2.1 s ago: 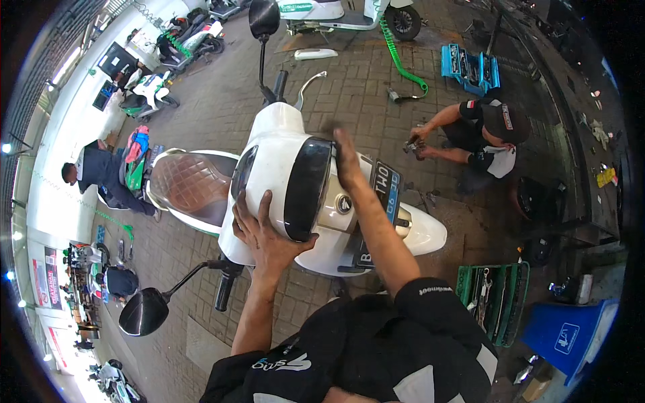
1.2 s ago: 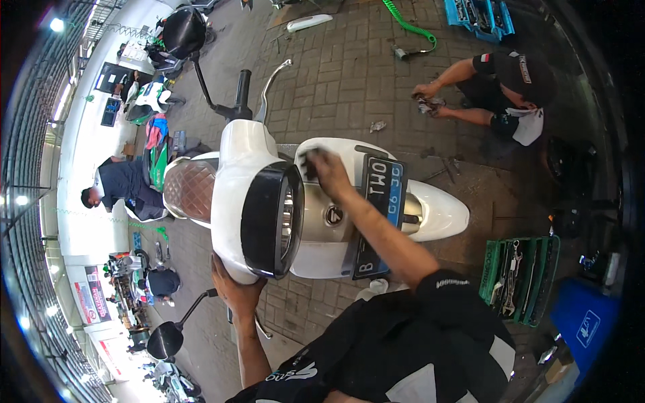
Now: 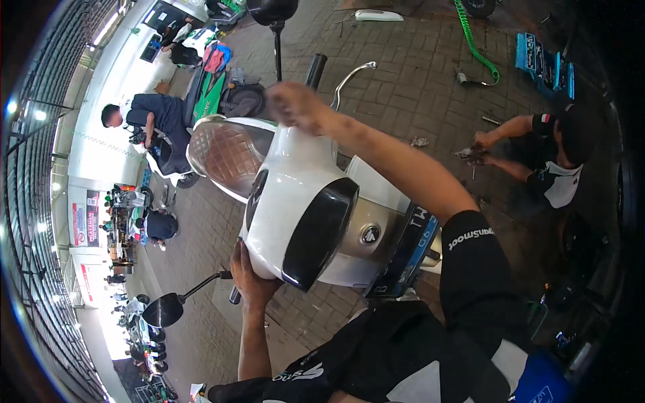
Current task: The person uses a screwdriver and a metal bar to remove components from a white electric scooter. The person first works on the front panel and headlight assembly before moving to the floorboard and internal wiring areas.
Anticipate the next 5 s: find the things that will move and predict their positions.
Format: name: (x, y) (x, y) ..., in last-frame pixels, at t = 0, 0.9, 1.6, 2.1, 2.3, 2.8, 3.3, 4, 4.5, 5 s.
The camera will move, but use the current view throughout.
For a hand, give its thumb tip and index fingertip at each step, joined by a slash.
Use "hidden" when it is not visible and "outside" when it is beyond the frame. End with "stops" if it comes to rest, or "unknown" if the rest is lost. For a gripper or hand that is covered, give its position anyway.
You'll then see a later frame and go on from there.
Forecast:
white scooter handlebar and headlight assembly: (297, 210) (264, 192) (263, 203) (268, 195) (287, 182) (306, 182) (305, 190) (309, 190) (295, 184) (283, 185)
left hand: (285, 268)/(242, 242) (277, 99)/(268, 108) (312, 104)/(289, 98) (310, 105)/(296, 108) (306, 79)/(309, 94) (271, 210)/(266, 171) (278, 266)/(243, 210) (284, 259)/(250, 213) (286, 223)/(245, 204) (281, 187)/(233, 189)
right hand: (271, 91)/(276, 111) (326, 99)/(306, 104) (329, 91)/(295, 101) (326, 112)/(316, 115) (359, 129)/(351, 129) (363, 226)/(362, 205) (310, 251)/(306, 242) (409, 310)/(418, 304) (504, 351)/(505, 353) (538, 288)/(540, 288)

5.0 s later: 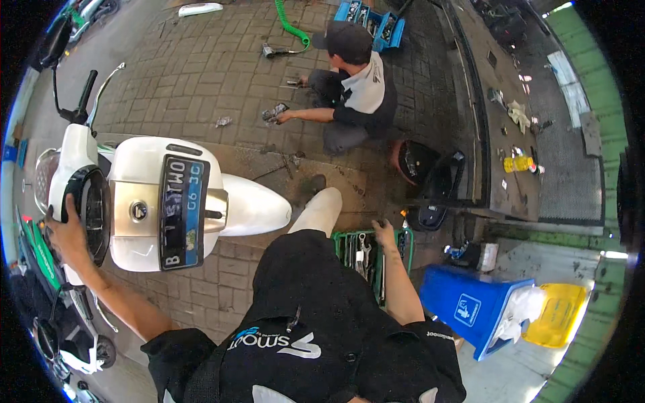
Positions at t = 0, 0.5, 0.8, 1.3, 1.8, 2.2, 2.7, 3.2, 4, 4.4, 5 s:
white scooter handlebar and headlight assembly: (79, 196) (82, 206) (79, 187) (82, 129) hidden hidden hidden hidden hidden hidden hidden
silver L-shaped hex key: (293, 83) (293, 83) (293, 83) (293, 83) (293, 83) (293, 83) (287, 89) (293, 70) (328, 37) hidden hidden
left hand: (68, 197)/(48, 211) (71, 235)/(55, 239) (72, 214)/(52, 222) (203, 98)/(195, 96) (199, 50)/(197, 53) (271, 62)/(273, 61) (280, 82)/(285, 78) (278, 85)/(279, 83) (309, 15)/(311, 15) (284, 11)/(281, 13) outside
right hand: (372, 220)/(378, 220) (308, 103)/(313, 99) (275, 91)/(281, 88) (279, 87)/(285, 90) (277, 74)/(283, 79) (289, 83)/(291, 88) (295, 93)/(300, 98) (302, 75)/(304, 77) (325, 44)/(327, 47) (353, 34)/(359, 38) outside

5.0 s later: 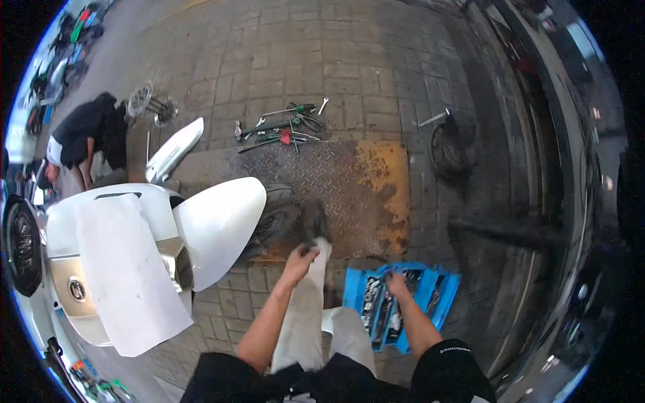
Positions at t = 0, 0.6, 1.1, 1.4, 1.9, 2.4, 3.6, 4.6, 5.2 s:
silver L-shaped hex key: hidden hidden (354, 90) (368, 91) (366, 94) (376, 120) hidden hidden hidden
hex key set in red holder: (286, 136) (296, 135) (332, 89) (345, 74) (345, 75) (344, 98) (293, 97) hidden hidden
left hand: (318, 250)/(315, 247) (292, 138)/(288, 148) (324, 125)/(322, 118) (343, 121)/(340, 111) (344, 124)/(342, 114) (352, 141)/(355, 133) (330, 136)/(321, 139) unknown
right hand: (385, 276)/(386, 276) (378, 141)/(378, 144) (372, 93)/(370, 93) (384, 93)/(377, 92) (382, 95)/(377, 95) (386, 114)/(382, 116) (447, 139)/(453, 125) unknown

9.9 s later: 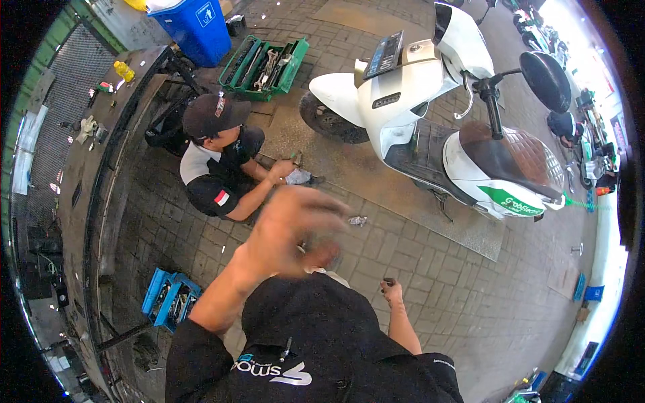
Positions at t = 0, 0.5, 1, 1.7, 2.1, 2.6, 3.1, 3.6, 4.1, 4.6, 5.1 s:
left hand: (325, 254)/(329, 234) (395, 296)/(423, 253) (402, 229)/(391, 222) (430, 226)/(427, 219) (502, 218)/(498, 207) (544, 218)/(539, 209) (572, 215)/(570, 209) (580, 184)/(576, 176) (569, 144)/(567, 142) (549, 118)/(548, 118) (516, 89)/(516, 94)
right hand: (380, 281)/(383, 279) (381, 290)/(385, 288) (385, 316)/(388, 319) (439, 319)/(437, 321) (480, 302)/(479, 303) (506, 294)/(504, 295) (553, 248)/(552, 248) (554, 249)/(553, 251) (565, 197)/(565, 197) (527, 105)/(525, 103) (490, 72)/(490, 71)

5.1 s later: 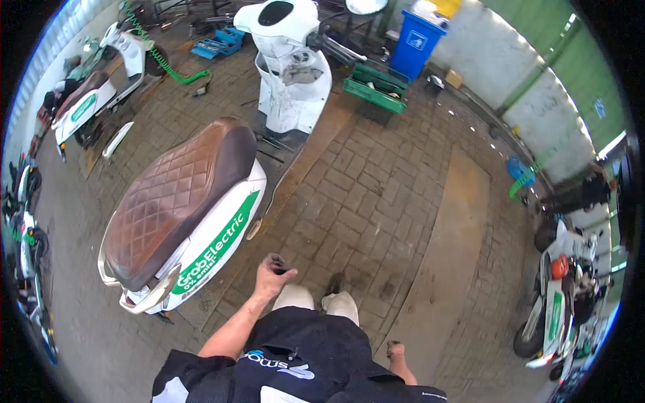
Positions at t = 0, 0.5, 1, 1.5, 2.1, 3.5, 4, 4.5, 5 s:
large green-handled screwdriver: (274, 143) (274, 143) (273, 140) (296, 132) (291, 136) (302, 123) (303, 119) (300, 87) (291, 75)
left hand: (295, 272)/(283, 265) (292, 160)/(285, 164) (253, 126)/(248, 125) (260, 132)/(257, 130) (273, 143)/(269, 141) (277, 109)/(279, 105) (280, 106)/(280, 104) (300, 59)/(297, 57) (291, 47)/(287, 43)
right hand: (386, 340)/(388, 342) (357, 183)/(356, 180) (287, 154)/(287, 146) (316, 140)/(313, 135) (294, 133)/(294, 127) (311, 138)/(309, 125) (314, 133)/(311, 121) (299, 105)/(305, 94) (294, 88)/(299, 77)

